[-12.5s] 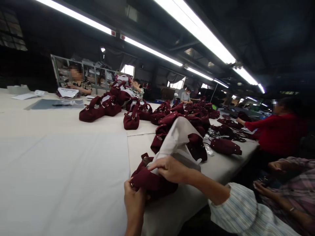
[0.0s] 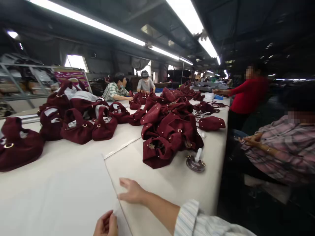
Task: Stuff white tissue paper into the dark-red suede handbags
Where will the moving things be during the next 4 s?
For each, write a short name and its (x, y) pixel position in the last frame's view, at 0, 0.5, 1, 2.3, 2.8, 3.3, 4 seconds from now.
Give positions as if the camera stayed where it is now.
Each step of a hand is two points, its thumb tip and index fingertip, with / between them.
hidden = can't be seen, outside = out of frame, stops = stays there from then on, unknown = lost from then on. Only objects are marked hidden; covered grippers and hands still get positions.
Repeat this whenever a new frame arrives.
dark-red suede handbag: (157, 152) (159, 154) outside outside outside outside outside
dark-red suede handbag: (172, 132) (172, 132) (172, 132) (172, 132) (172, 132) (172, 132) (162, 166)
right hand: (118, 199)/(121, 179) (162, 153)/(164, 150) outside outside unknown

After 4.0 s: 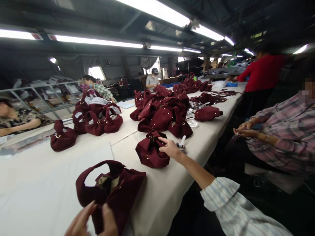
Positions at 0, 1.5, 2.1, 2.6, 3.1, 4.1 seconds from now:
dark-red suede handbag: (152, 151) (166, 182) (165, 174) (163, 176) (163, 175) (167, 138)
coiled strap in clear plastic wrap: (181, 147) (178, 148) (179, 138) hidden hidden hidden
right hand: (161, 149)/(158, 138) (180, 154)/(178, 144) (177, 148)/(174, 141) (178, 178)/(180, 178) (159, 169)/(156, 168) (167, 134)/(169, 128)

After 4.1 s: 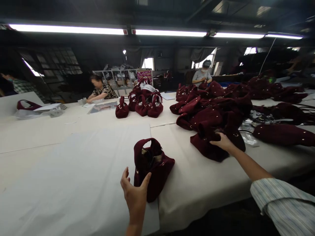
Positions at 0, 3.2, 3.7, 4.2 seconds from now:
dark-red suede handbag: (211, 143) hidden hidden (185, 123)
white tissue paper sheet: (89, 184) hidden (136, 173) (132, 191)
left hand: (147, 172)/(129, 168) (43, 218)/(44, 214) (53, 202)/(40, 210) (76, 196)/(72, 192)

